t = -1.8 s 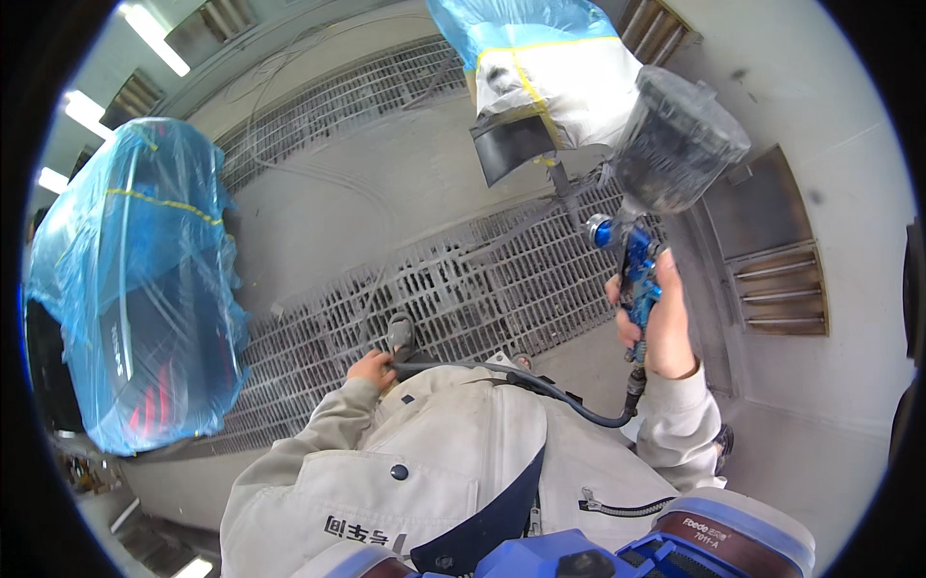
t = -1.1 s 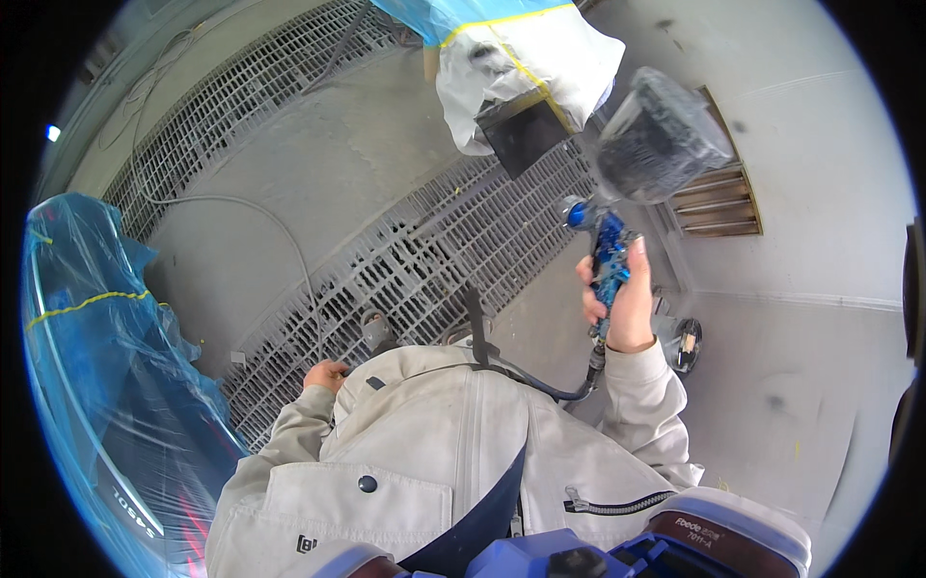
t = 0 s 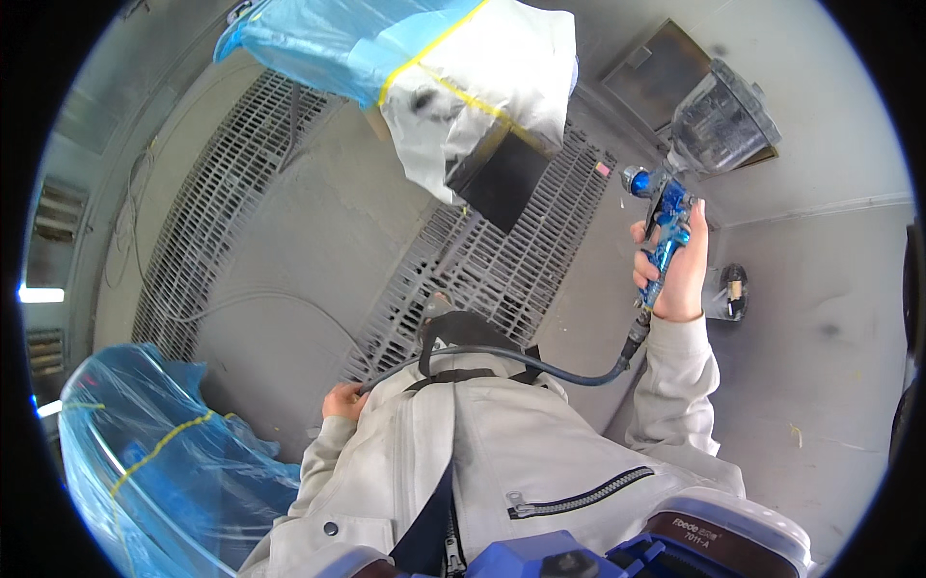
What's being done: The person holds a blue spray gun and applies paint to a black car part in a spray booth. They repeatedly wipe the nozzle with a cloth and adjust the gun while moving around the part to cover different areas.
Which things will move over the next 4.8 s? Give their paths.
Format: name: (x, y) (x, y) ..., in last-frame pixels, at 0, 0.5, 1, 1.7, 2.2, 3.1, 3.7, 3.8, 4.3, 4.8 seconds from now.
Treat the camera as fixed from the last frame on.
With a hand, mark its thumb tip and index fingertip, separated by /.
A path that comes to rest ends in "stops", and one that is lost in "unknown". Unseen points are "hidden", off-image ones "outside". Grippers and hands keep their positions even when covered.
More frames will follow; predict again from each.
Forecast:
blue spray gun with paint cup: (673, 188) (665, 169) (593, 168) (516, 239) (533, 326) (526, 356) (482, 330) (495, 348) (536, 330) (550, 347)
dark air hose: (499, 353) (475, 302) (356, 243) (320, 246) (339, 277) (320, 330) (316, 333) (316, 330) (335, 394) (356, 411)
pale yellow cloth: hidden hidden hidden hidden hidden hidden (228, 307) (234, 303) (337, 376) (356, 388)
left hand: (367, 394)/(361, 387) (302, 318)/(297, 308) (287, 231)/(285, 223) (276, 228)/(276, 221) (271, 224)/(275, 216) (246, 285)/(243, 274) (248, 294)/(245, 283) (254, 291)/(253, 279) (384, 373)/(409, 370) (412, 381)/(432, 386)
right hand: (703, 203)/(654, 218) (691, 181)/(638, 182) (635, 191)/(547, 191) (526, 278)/(454, 265) (521, 367)/(483, 327) (527, 393)/(478, 357) (480, 364)/(446, 337) (486, 383)/(459, 352) (544, 401)/(466, 344) (555, 402)/(494, 345)

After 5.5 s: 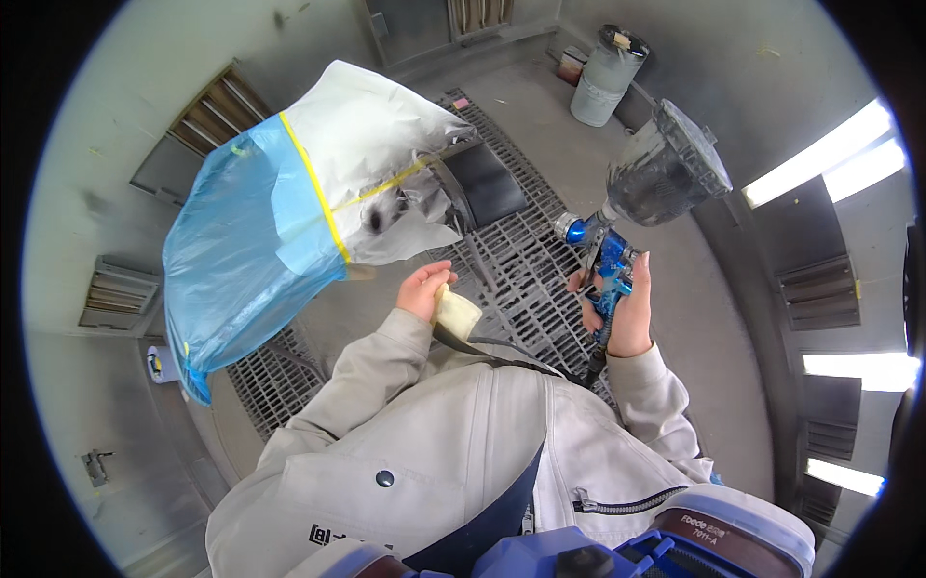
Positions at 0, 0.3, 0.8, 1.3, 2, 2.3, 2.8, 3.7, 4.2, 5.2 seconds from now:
blue spray gun with paint cup: (611, 238) (587, 231) (592, 246) (581, 239) (592, 214) (592, 202) (598, 214) (605, 228) (599, 226) (608, 233)
dark air hose: (587, 381) (551, 375) (514, 384) (511, 377) (568, 354) (585, 342) (604, 350) (610, 361) (614, 359) (579, 349)
pale yellow cloth: (456, 312) (459, 297) (449, 297) (453, 286) (427, 289) (382, 321) (389, 404) hidden hidden hidden
left hand: (442, 272)/(449, 263) (446, 259)/(454, 243) (444, 252)/(459, 239) (449, 242)/(463, 236) (420, 249)/(434, 249) (350, 288)/(378, 291) (387, 404)/(383, 401) (424, 422)/(422, 420) (427, 416)/(425, 415) unknown
right hand: (649, 250)/(591, 275) (628, 246)/(567, 269) (632, 266)/(562, 286) (620, 256)/(552, 277) (628, 222)/(583, 256) (623, 205)/(589, 245) (628, 218)/(593, 256) (634, 231)/(590, 267) (631, 228)/(591, 263) (603, 255)/(596, 264)

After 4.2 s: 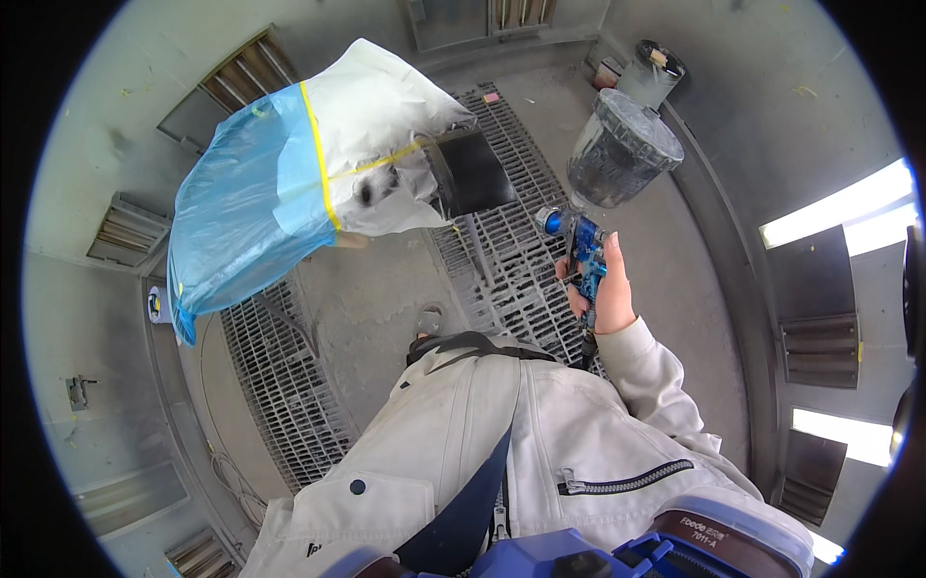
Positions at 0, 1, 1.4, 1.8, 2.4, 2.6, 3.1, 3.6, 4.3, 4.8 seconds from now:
blue spray gun with paint cup: (584, 225) (593, 234) (596, 230) (592, 231) (594, 234) (593, 234) (591, 235) (588, 238) (561, 236) (544, 243)
dark air hose: (579, 367) (544, 349) (537, 344) (517, 336) (512, 334) (510, 334) (503, 335) (491, 331) (481, 347) (479, 383)
right hand: (617, 231)/(572, 263) (583, 256)/(577, 265) (588, 252)/(579, 261) (588, 254)/(575, 255) (587, 255)/(578, 262) (587, 254)/(577, 261) (585, 254)/(576, 264) (581, 257)/(573, 268) (554, 252)/(550, 276) (535, 260)/(530, 284)

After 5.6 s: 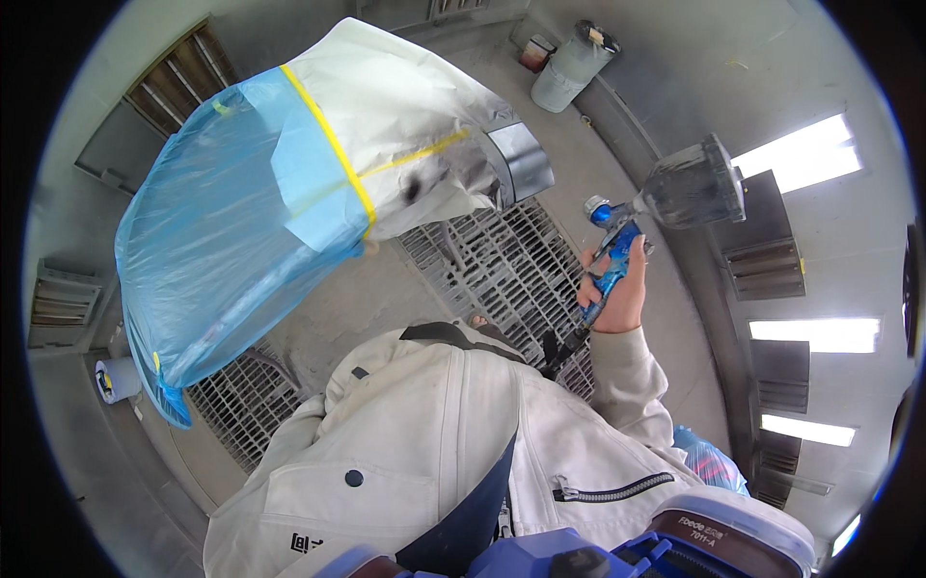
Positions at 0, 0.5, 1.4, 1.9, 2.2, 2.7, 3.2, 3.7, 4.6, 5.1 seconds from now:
blue spray gun with paint cup: (628, 227) (612, 240) (602, 223) (602, 201) (599, 198) (605, 196) (606, 211) (615, 211) (623, 212) (622, 212)
dark air hose: (550, 367) (543, 372) (558, 354) (568, 320) (605, 328) (526, 319) (491, 330) (491, 328) (498, 322) (501, 321)
right hand: (642, 240)/(605, 264) (639, 254)/(594, 275) (627, 234)/(584, 257) (627, 208)/(591, 234) (622, 203)/(580, 224) (628, 197)/(593, 224) (630, 214)/(590, 229) (638, 216)/(603, 241) (646, 217)/(606, 233) (644, 217)/(606, 232)

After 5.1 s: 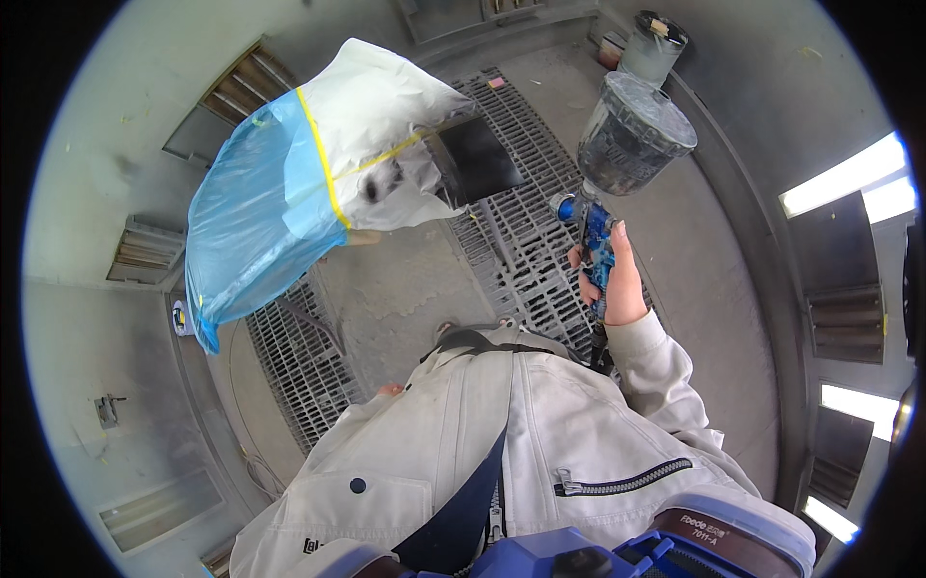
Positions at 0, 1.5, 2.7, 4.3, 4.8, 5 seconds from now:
blue spray gun with paint cup: (596, 214) (581, 211) (575, 204) (571, 210) stops
right hand: (620, 221)/(580, 238) (605, 216)/(565, 244) (601, 209)/(560, 231) (596, 214)/(559, 240) stops

